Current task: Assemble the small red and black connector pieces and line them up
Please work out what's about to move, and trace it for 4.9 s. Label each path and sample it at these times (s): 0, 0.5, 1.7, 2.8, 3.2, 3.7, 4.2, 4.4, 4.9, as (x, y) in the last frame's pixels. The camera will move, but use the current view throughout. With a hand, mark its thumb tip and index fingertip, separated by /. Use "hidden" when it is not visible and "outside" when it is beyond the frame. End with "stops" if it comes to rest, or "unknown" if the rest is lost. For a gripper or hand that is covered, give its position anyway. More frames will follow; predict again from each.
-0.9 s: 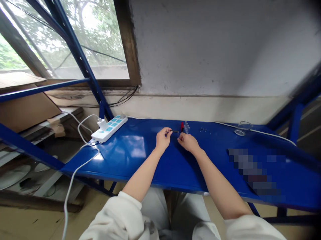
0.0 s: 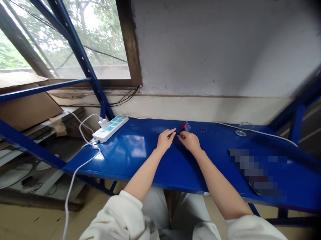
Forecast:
small black connector: (172, 134) (173, 135) (172, 133) (149, 129) stops
left hand: (175, 133)/(177, 129) (176, 135)/(177, 133) (177, 135)/(175, 138) (150, 133)/(148, 133) (150, 134)/(147, 134) (145, 132)/(143, 131) (151, 138)/(152, 138) (152, 139)/(154, 140) (160, 142)/(163, 141)
right hand: (179, 136)/(181, 138) (179, 138)/(178, 139) (177, 137)/(176, 137) (177, 137)/(174, 135) (177, 136)/(175, 135) (178, 138)/(177, 139) (179, 137)/(179, 140) (179, 137)/(179, 140) (191, 139)/(190, 141)

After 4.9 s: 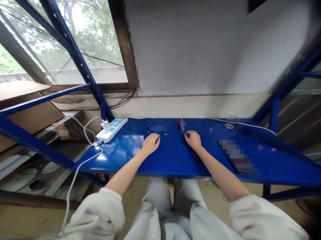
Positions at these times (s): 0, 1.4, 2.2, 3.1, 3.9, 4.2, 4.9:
small black connector: hidden hidden (172, 129) (176, 128) (171, 130) (163, 130) (151, 129)
left hand: (159, 138)/(161, 138) (177, 129)/(177, 129) (173, 128)/(174, 128) (176, 130)/(178, 122) (174, 131)/(175, 130) (165, 131)/(166, 130) (140, 130)/(143, 132)
right hand: (186, 134)/(185, 136) (184, 130)/(184, 130) (182, 132)/(182, 133) (181, 132)/(181, 132) (172, 133)/(172, 132) (164, 132)/(164, 133) (152, 132)/(153, 132)

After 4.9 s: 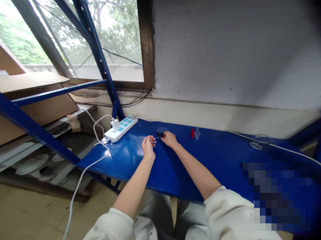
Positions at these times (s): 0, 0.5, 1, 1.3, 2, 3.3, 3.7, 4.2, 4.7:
small red connector: hidden hidden hidden hidden (190, 137) (187, 138) (186, 141) (187, 141) (178, 137)
left hand: (150, 135)/(152, 137) (151, 135)/(153, 137) (187, 143)/(189, 141) (194, 140)/(197, 130) (187, 138)/(187, 138) (183, 139)/(183, 138) (185, 141)/(184, 139) (186, 142)/(186, 140) (157, 131)/(159, 132)
right hand: (162, 138)/(163, 138) (163, 140)/(164, 137) (197, 140)/(198, 143) (200, 140)/(201, 139) (197, 139)/(198, 138) (191, 142)/(190, 144) (191, 142)/(190, 144) (188, 143)/(187, 142) (176, 139)/(176, 139)

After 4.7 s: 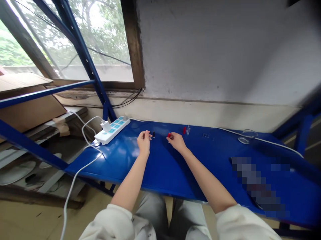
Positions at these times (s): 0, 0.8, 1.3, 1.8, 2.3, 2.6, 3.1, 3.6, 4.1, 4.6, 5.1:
small red connector: (170, 135) (159, 134) stops
small red connector: hidden hidden hidden hidden (184, 131) (182, 134) (175, 136) (174, 136) (173, 136) (175, 134) (177, 137)
left hand: (148, 130)/(150, 132) (155, 134)/(156, 133) (181, 138)/(184, 127) (183, 134)/(184, 131) (182, 133)/(182, 133) (179, 135)/(178, 135) (173, 137)/(172, 137) (171, 136)/(170, 137) (170, 136)/(169, 137) (174, 139)/(172, 130) (173, 139)/(178, 135)
right hand: (168, 138)/(168, 138) (162, 139)/(164, 137) (186, 139)/(187, 136) (184, 139)/(185, 134) (183, 138)/(185, 133) (183, 138)/(185, 133) (182, 138)/(181, 137) (184, 132)/(184, 134) (184, 132)/(184, 135) (177, 136)/(178, 135) (174, 140)/(175, 139)

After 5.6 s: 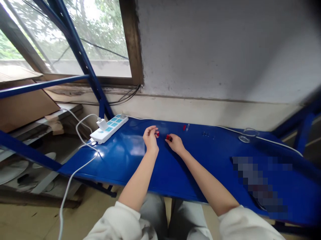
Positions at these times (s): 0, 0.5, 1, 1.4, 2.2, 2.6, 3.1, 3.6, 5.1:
small red connector: (168, 137) (163, 134) stops
small red connector: (185, 127) (185, 127) (185, 127) (185, 127) (185, 127) (184, 128) (183, 134) (177, 139) (179, 138)
clear plastic sleeve: (188, 127) (188, 127) (188, 127) (188, 127) (188, 127) (188, 127) (186, 135) hidden hidden
left hand: (155, 129)/(156, 127) (153, 131)/(153, 129) (154, 131)/(154, 129) (154, 131)/(154, 130) (168, 135)/(170, 133) (180, 147)/(181, 149) (177, 141)/(180, 131) (175, 139)/(176, 137) (177, 139)/(177, 136)
right hand: (167, 140)/(167, 140) (163, 137)/(164, 138) (164, 136)/(165, 136) (163, 138)/(165, 138) (188, 135)/(190, 135) (183, 130)/(187, 129) (181, 135)/(182, 136) (179, 139)/(178, 140) (180, 139)/(179, 137)

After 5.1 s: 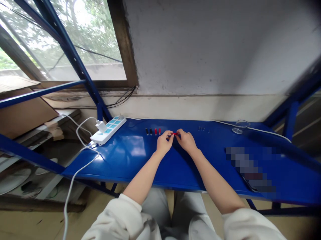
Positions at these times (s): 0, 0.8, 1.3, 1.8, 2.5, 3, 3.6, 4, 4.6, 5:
small red connector: (175, 134) (163, 131) (164, 131) (164, 131) (164, 131) (164, 131) (165, 130) (166, 130) (173, 133) (172, 134)
clear plastic sleeve: hidden hidden hidden hidden hidden hidden hidden (170, 129) (177, 133) (176, 129)
left hand: (173, 135)/(173, 132) (153, 128)/(155, 128) (154, 128)/(155, 129) (173, 136)/(173, 140) (172, 136)/(173, 140) (166, 132)/(167, 135) (164, 135)/(167, 125) (164, 130)/(165, 128) (169, 131)/(170, 130) (168, 130)/(169, 132)
right hand: (177, 135)/(176, 133) (163, 134)/(164, 134) (165, 135)/(166, 133) (184, 129)/(183, 131) (183, 130)/(182, 133) (183, 131)/(181, 133) (181, 132)/(179, 133) (180, 131)/(179, 134) (181, 131)/(180, 137) (180, 130)/(179, 132)

